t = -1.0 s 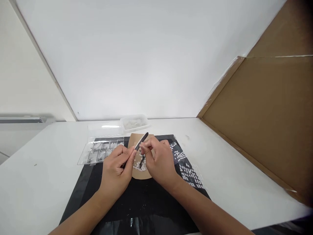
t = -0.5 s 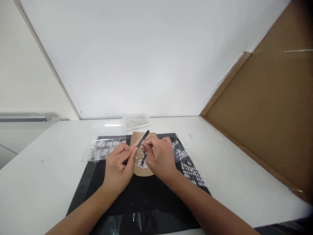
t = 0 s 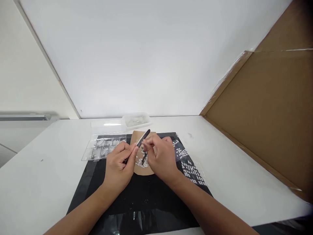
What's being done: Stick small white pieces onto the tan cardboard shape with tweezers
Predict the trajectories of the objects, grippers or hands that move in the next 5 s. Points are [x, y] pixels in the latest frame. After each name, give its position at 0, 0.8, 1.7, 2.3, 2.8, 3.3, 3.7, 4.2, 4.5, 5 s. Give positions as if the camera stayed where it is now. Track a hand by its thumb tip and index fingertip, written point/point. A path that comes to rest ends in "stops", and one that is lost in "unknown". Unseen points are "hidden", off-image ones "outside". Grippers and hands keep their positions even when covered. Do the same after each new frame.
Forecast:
small clear nail tip: [143, 142] [142, 142] [145, 136] [144, 140] [144, 140] [145, 138] [146, 140] [150, 135] [152, 136] [147, 141]
left hand: [138, 149]/[138, 164] [138, 149]/[137, 164] [138, 149]/[138, 164] [138, 149]/[137, 164] [138, 149]/[137, 165] [138, 149]/[136, 165] [136, 148]/[136, 164] [136, 148]/[139, 157] [136, 148]/[141, 150] [133, 146]/[138, 142]
right hand: [149, 137]/[149, 144] [148, 137]/[149, 145] [148, 139]/[148, 145] [148, 140]/[149, 147] [149, 139]/[149, 146] [149, 139]/[149, 146] [149, 138]/[150, 146] [151, 133]/[154, 138] [152, 133]/[153, 139] [148, 138]/[149, 142]

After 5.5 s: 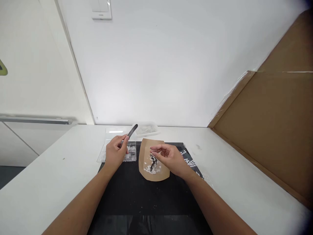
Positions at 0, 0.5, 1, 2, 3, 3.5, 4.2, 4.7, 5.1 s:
black nail file: [129, 135] [126, 135] [129, 136] [119, 133] [120, 134] [113, 130] stops
small clear nail tip: [151, 151] [151, 154] [153, 154] [130, 154] hidden hidden hidden hidden hidden
left hand: [129, 138]/[131, 137] [126, 137]/[126, 134] [128, 139]/[127, 140] [121, 137]/[118, 135] [123, 138]/[119, 135] [116, 134]/[112, 133] stops
right hand: [152, 152]/[150, 149] [152, 153]/[152, 156] [153, 153]/[155, 153] [132, 155]/[132, 154] [139, 143]/[139, 141] [127, 148]/[129, 146] [126, 151]/[127, 148] [128, 149]/[127, 147] [128, 147]/[124, 142]

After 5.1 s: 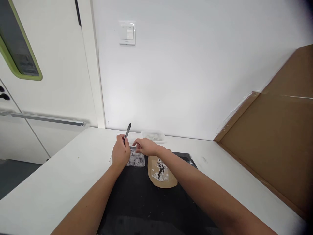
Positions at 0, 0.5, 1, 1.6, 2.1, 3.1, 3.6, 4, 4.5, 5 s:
black nail file: [127, 133] [132, 135] [157, 150] [162, 160] [161, 157] [161, 157] [157, 153] [156, 152] [158, 153] [160, 153]
small clear nail tip: hidden [146, 152] [170, 162] [170, 173] [167, 174] [167, 172] [168, 163] [169, 163] [167, 168] [168, 169]
left hand: [127, 139]/[126, 138] [132, 141]/[132, 140] [155, 159]/[162, 154] [162, 174]/[173, 171] [162, 172]/[166, 174] [163, 171]/[165, 172] [160, 165]/[162, 165] [158, 165]/[161, 165] [164, 170]/[164, 167] [166, 170]/[166, 174]
right hand: [137, 152]/[134, 147] [145, 151]/[147, 151] [171, 163]/[176, 166] [170, 175]/[175, 178] [168, 180]/[170, 179] [167, 173]/[170, 174] [170, 162]/[170, 164] [170, 161]/[170, 164] [169, 165]/[171, 168] [171, 169]/[173, 173]

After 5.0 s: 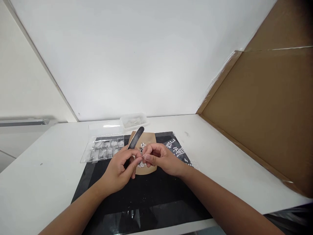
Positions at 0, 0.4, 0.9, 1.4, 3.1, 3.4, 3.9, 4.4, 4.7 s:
black nail file: [134, 141] [136, 143] [136, 144] [133, 142] [130, 141] [133, 144] [138, 145] [143, 147] [141, 146]
small clear nail tip: [143, 157] [145, 161] [146, 164] [144, 161] [145, 148] stops
left hand: [141, 159]/[142, 163] [142, 164]/[144, 166] [141, 164]/[143, 167] [140, 160]/[141, 160] [130, 151]/[131, 137] [132, 153]/[135, 140] [136, 155]/[140, 143] [141, 157]/[142, 162] [139, 156]/[140, 161]
right hand: [145, 157]/[148, 161] [146, 159]/[147, 162] [149, 161]/[148, 163] [145, 164]/[145, 160] [148, 148]/[145, 147] [149, 145]/[148, 145] [149, 147]/[146, 147] stops

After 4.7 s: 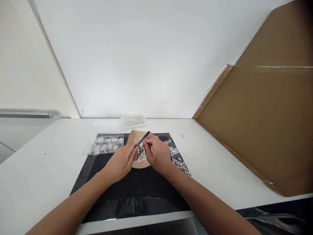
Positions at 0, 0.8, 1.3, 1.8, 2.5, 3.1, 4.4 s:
left hand: [138, 149]/[138, 154] [138, 148]/[139, 154] [137, 148]/[141, 145] stops

